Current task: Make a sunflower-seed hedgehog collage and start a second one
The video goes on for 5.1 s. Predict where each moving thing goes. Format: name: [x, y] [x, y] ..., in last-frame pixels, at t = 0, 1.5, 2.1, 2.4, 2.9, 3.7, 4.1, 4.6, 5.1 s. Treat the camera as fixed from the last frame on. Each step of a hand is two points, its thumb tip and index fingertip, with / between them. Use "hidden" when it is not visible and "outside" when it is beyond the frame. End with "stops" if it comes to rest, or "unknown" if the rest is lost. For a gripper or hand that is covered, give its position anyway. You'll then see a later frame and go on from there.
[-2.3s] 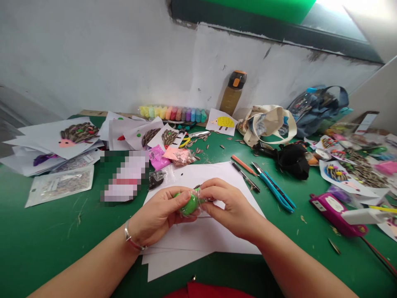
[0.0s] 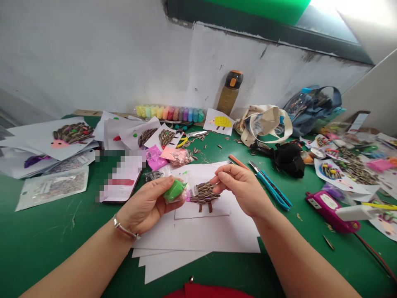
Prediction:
right hand: [219, 173]/[216, 176] [222, 179]/[218, 180] [220, 183]/[214, 185] [217, 184]/[212, 190] [224, 186]/[214, 190] [224, 185]/[217, 189] [224, 188]/[216, 193] [224, 187]/[216, 193] [223, 181]/[214, 180]

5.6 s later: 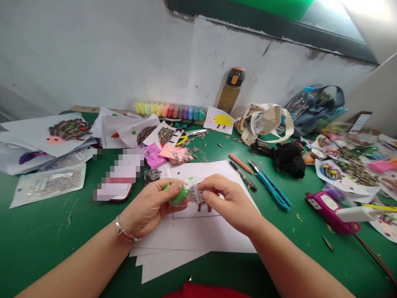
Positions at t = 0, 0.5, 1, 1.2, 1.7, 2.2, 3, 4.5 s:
small plastic bag of green clay: [181, 194] [182, 195] [182, 194] [180, 194] [184, 202] [184, 200] [183, 204] [184, 212]
left hand: [183, 184]/[186, 189] [186, 186]/[189, 190] [186, 186]/[189, 188] [186, 186]/[189, 187] [188, 194]/[193, 196] [189, 197]/[191, 196] [188, 200]/[190, 201] [199, 231]/[198, 202]
right hand: [205, 195]/[196, 192] [200, 194]/[197, 190] [197, 195]/[197, 193] [196, 196]/[196, 198] [200, 201]/[205, 208] [197, 196]/[203, 202] [200, 197]/[203, 212] [194, 219]/[196, 215]

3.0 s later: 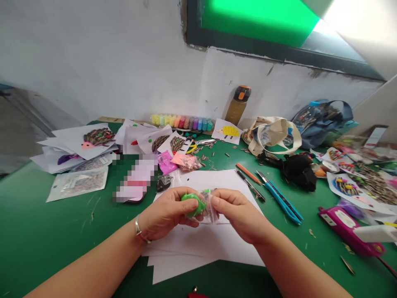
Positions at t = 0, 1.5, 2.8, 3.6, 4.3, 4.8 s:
small plastic bag of green clay: [196, 204] [196, 213] [196, 208] [189, 193] [182, 185] [186, 191]
small green clay ball: hidden hidden hidden [220, 193] [228, 183] hidden
left hand: [201, 201]/[202, 203] [210, 232]/[208, 205] [209, 217]/[213, 194] [197, 195]/[193, 186] [190, 188]/[187, 175] [200, 190]/[198, 172]
right hand: [212, 199]/[214, 214] [206, 221]/[207, 217] [207, 212]/[200, 208] [223, 193]/[220, 194] [229, 180]/[227, 179] [233, 175]/[229, 178]

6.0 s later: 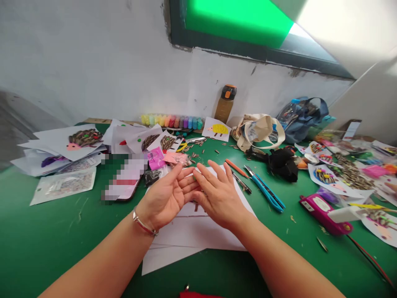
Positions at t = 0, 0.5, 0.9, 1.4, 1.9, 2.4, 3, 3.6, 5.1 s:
small plastic bag of green clay: hidden hidden hidden hidden hidden hidden [173, 182] [188, 182] [193, 181]
left hand: [182, 166]/[197, 167] [191, 168]/[202, 171] [184, 165]/[188, 169] [191, 169]/[193, 175] [192, 170]/[192, 174] [190, 169]/[191, 173] [179, 183]/[180, 169] [191, 185]/[193, 168] [199, 184]/[198, 185]
right hand: [193, 193]/[191, 175] [209, 180]/[204, 182] [209, 184]/[201, 184] [203, 190]/[197, 194] [208, 193]/[198, 195] [207, 190]/[198, 194] [211, 186]/[201, 187] [209, 184]/[200, 182] [212, 181]/[201, 179]

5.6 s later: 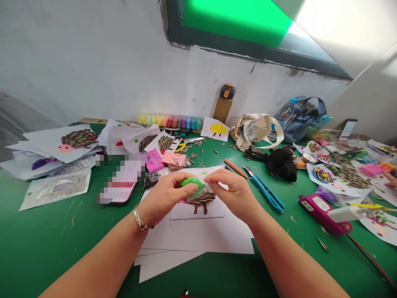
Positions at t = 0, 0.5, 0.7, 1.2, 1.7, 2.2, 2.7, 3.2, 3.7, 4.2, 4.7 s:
small plastic bag of green clay: [194, 185] [193, 187] [194, 188] [195, 191] [194, 186] [195, 192] [196, 190] [188, 180] [179, 173] stops
left hand: [200, 186]/[200, 189] [202, 185]/[199, 192] [202, 183]/[201, 187] [207, 186]/[201, 196] [201, 180]/[201, 183] [202, 183]/[200, 194] [203, 182]/[201, 193] [195, 173]/[194, 179] [184, 164]/[181, 175] stops
right hand: [211, 184]/[204, 184] [208, 192]/[198, 186] [207, 192]/[198, 185] [207, 190]/[203, 191] [204, 187]/[201, 184] [203, 190]/[201, 187] [204, 192]/[208, 195] [219, 169]/[217, 173] [215, 175]/[217, 174] [216, 171]/[216, 176] [217, 170]/[219, 177]

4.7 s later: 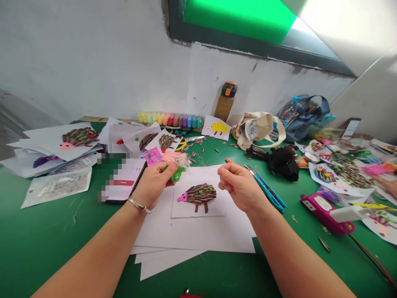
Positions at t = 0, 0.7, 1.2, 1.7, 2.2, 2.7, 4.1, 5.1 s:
small plastic bag of green clay: [178, 171] [178, 171] [178, 172] [178, 172] [177, 173] [178, 174] [185, 179] [182, 178]
left hand: [182, 162]/[180, 171] [182, 163]/[181, 170] [183, 163]/[181, 171] [183, 164]/[181, 171] [183, 164]/[181, 171] [183, 164]/[181, 172] [190, 168]/[187, 177] [189, 170]/[185, 175]
right hand: [218, 169]/[220, 176] [209, 186]/[206, 191] [207, 193]/[206, 200] [209, 196]/[208, 204] [208, 193]/[208, 202] [206, 195]/[209, 204] [214, 181]/[205, 179] [211, 196]/[199, 200]

